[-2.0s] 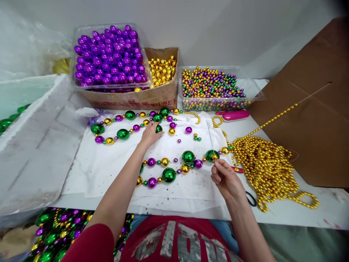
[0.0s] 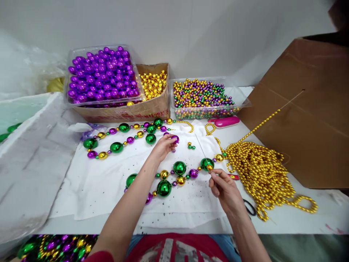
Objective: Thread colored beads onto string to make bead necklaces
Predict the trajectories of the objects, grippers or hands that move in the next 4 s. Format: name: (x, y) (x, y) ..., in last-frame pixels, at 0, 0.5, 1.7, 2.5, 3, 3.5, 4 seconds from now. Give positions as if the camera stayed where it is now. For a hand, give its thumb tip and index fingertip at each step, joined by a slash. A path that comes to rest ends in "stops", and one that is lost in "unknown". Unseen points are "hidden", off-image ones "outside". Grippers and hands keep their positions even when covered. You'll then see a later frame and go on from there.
long threading needle: (203, 151) (189, 161) (183, 170) (182, 170) (186, 151) (197, 159) (194, 161)
small gold bead: (209, 168) (198, 177) (191, 181) (189, 181) (193, 169) (202, 175) (201, 179)
medium purple bead: (175, 139) (168, 146) (171, 149) (174, 152) (191, 159) (199, 167) (197, 170)
small green bead: (194, 147) (194, 147) (194, 147) (194, 147) (194, 147) (193, 147) (184, 143)
left hand: (177, 139)/(177, 138) (165, 142)/(168, 141) (167, 149)/(171, 145) (170, 152)/(174, 147) (179, 155)/(183, 151) (192, 149)/(194, 147) (184, 144)/(185, 141)
right hand: (212, 173)/(211, 173) (201, 182)/(201, 183) (194, 186)/(193, 189) (192, 187)/(191, 188) (195, 174)/(196, 176) (203, 182)/(203, 182) (204, 184)/(203, 186)

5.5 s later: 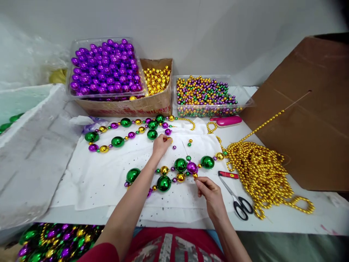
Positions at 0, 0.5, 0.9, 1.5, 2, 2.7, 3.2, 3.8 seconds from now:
long threading needle: (188, 156) (183, 163) (183, 163) (185, 159) (190, 158) (182, 164) (182, 164) (156, 122)
small gold bead: (195, 175) (191, 178) (191, 179) (190, 176) (194, 178) (190, 182) (189, 182) (173, 149)
medium purple bead: (192, 167) (186, 170) (186, 171) (187, 168) (192, 170) (186, 174) (186, 173) (170, 144)
small green bead: (189, 158) (182, 163) (181, 163) (185, 159) (190, 161) (182, 166) (182, 165) (167, 139)
medium gold bead: (167, 138) (174, 145) (173, 145) (183, 151) (188, 153) (179, 158) (179, 157) (164, 134)
small purple bead: (174, 147) hidden hidden hidden (175, 147) (174, 145) (175, 149) (162, 127)
left hand: (173, 139)/(170, 139) (173, 146)/(173, 143) (173, 146)/(172, 142) (185, 158)/(177, 137) (177, 150)/(177, 146) (172, 145)/(174, 144) (175, 150)/(174, 146) (157, 120)/(155, 121)
right hand: (197, 182)/(196, 181) (193, 184)/(193, 185) (193, 185)/(192, 186) (191, 182)/(192, 182) (193, 184)/(195, 184) (193, 187)/(193, 189) (191, 186)/(193, 185) (182, 150)/(182, 147)

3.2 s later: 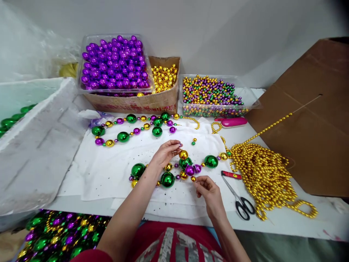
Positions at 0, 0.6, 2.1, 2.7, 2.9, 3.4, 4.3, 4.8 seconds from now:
long threading needle: (186, 161) (164, 117) (201, 134) (178, 153) (178, 157) (176, 156) (183, 157) (200, 144)
small gold bead: (193, 178) (180, 145) hidden hidden hidden hidden hidden hidden
medium purple bead: (190, 170) (177, 140) (189, 151) hidden hidden hidden hidden hidden
small green bead: (187, 162) (174, 135) hidden hidden hidden hidden hidden hidden
medium gold bead: (183, 154) (171, 130) (193, 149) (194, 174) stops
small purple bead: (180, 146) (168, 124) (194, 145) hidden hidden hidden hidden (201, 179)
large green bead: (157, 131) (157, 131) (157, 130) (159, 134) (160, 135) (162, 137) (177, 146) (201, 158)
left hand: (180, 146)/(179, 143) (165, 116)/(162, 117) (161, 126)/(157, 124) (156, 132)/(159, 133) (157, 134)/(159, 134) (161, 138)/(161, 136) (177, 151)/(176, 140) (195, 144)/(197, 143)
right hand: (195, 183)/(197, 182) (187, 147)/(187, 144) (198, 133)/(198, 134) (191, 170)/(189, 166) (190, 172)/(187, 169) (187, 172)/(184, 169) (185, 167)/(185, 166) (202, 170)/(202, 170)

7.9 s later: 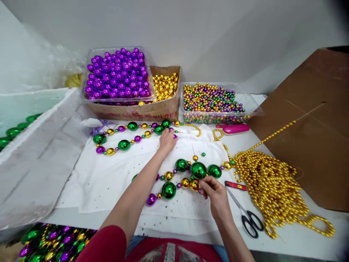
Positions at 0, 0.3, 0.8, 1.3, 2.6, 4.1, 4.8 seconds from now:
long threading needle: (195, 156) (189, 158) (185, 157) (185, 158) (188, 162) (215, 134) (232, 126)
medium gold bead: (195, 185) (195, 185) (195, 185) (195, 185) (195, 185) (186, 163) (183, 171)
large green bead: (198, 170) (196, 173) (194, 174) (193, 175) (194, 172) (189, 153) hidden
small gold bead: (195, 158) (191, 161) (188, 163) (187, 163) (188, 161) hidden hidden
medium purple bead: (174, 136) (175, 136) (177, 140) (177, 141) (184, 150) (205, 139) (194, 158)
left hand: (179, 139)/(177, 134) (176, 134)/(176, 137) (173, 139)/(178, 140) (173, 139)/(179, 140) (182, 149)/(185, 148) (209, 141)/(213, 135) (198, 163)/(199, 161)
right hand: (200, 181)/(202, 184) (199, 183)/(200, 186) (198, 185)/(198, 187) (197, 186)/(198, 188) (197, 184)/(199, 185) (221, 129)/(222, 132) (230, 131)/(227, 135)

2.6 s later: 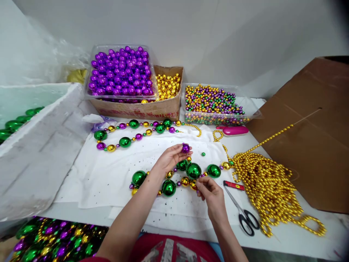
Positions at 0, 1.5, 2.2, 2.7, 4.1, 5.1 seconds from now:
long threading needle: (189, 160) (218, 133) (234, 126) (231, 153) (213, 156) (198, 166)
medium gold bead: (194, 185) (188, 161) (183, 169) stops
large green bead: (194, 171) (190, 151) hidden hidden (191, 174) (191, 174)
small green bead: (203, 154) (203, 154) (203, 154) (203, 154) (197, 143) (188, 146)
small gold bead: (189, 159) hidden hidden hidden (200, 185) (200, 185)
medium purple bead: (185, 148) (208, 138) (195, 157) (199, 161) (207, 189) (207, 189)
left hand: (184, 148)/(187, 146) (212, 139)/(215, 134) (199, 161)/(200, 160) (203, 166)/(203, 163) (196, 142)/(199, 142) (187, 147)/(188, 144)
right hand: (197, 182)/(199, 182) (224, 128)/(225, 131) (232, 131)/(228, 135) (224, 151)/(218, 151) (220, 171)/(214, 165) (209, 183)/(204, 178)

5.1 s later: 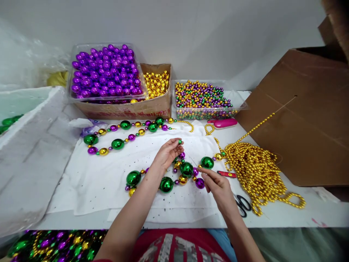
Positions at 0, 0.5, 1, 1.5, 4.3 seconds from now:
long threading needle: (191, 159) (176, 106) (184, 126) (189, 128) hidden
large green bead: (187, 170) (187, 170) (187, 170) (187, 170) (112, 175)
small green bead: (180, 142) (189, 125) (189, 142) (191, 147) (100, 171)
small gold bead: (195, 178) (194, 163) (193, 160) (192, 158) hidden
medium purple bead: (200, 183) (196, 152) (190, 148) (192, 152) (102, 177)
gold bead strand with needle: (256, 127) (256, 127) (256, 127) (256, 127) (260, 112)
left hand: (179, 143)/(180, 140) (186, 118)/(185, 121) (188, 127)/(186, 129) (188, 124)/(189, 123) (108, 136)/(102, 137)
right hand: (202, 174)/(198, 170) (192, 128)/(190, 126) (188, 135)/(186, 139) (194, 134)/(193, 135) (280, 92)/(265, 93)

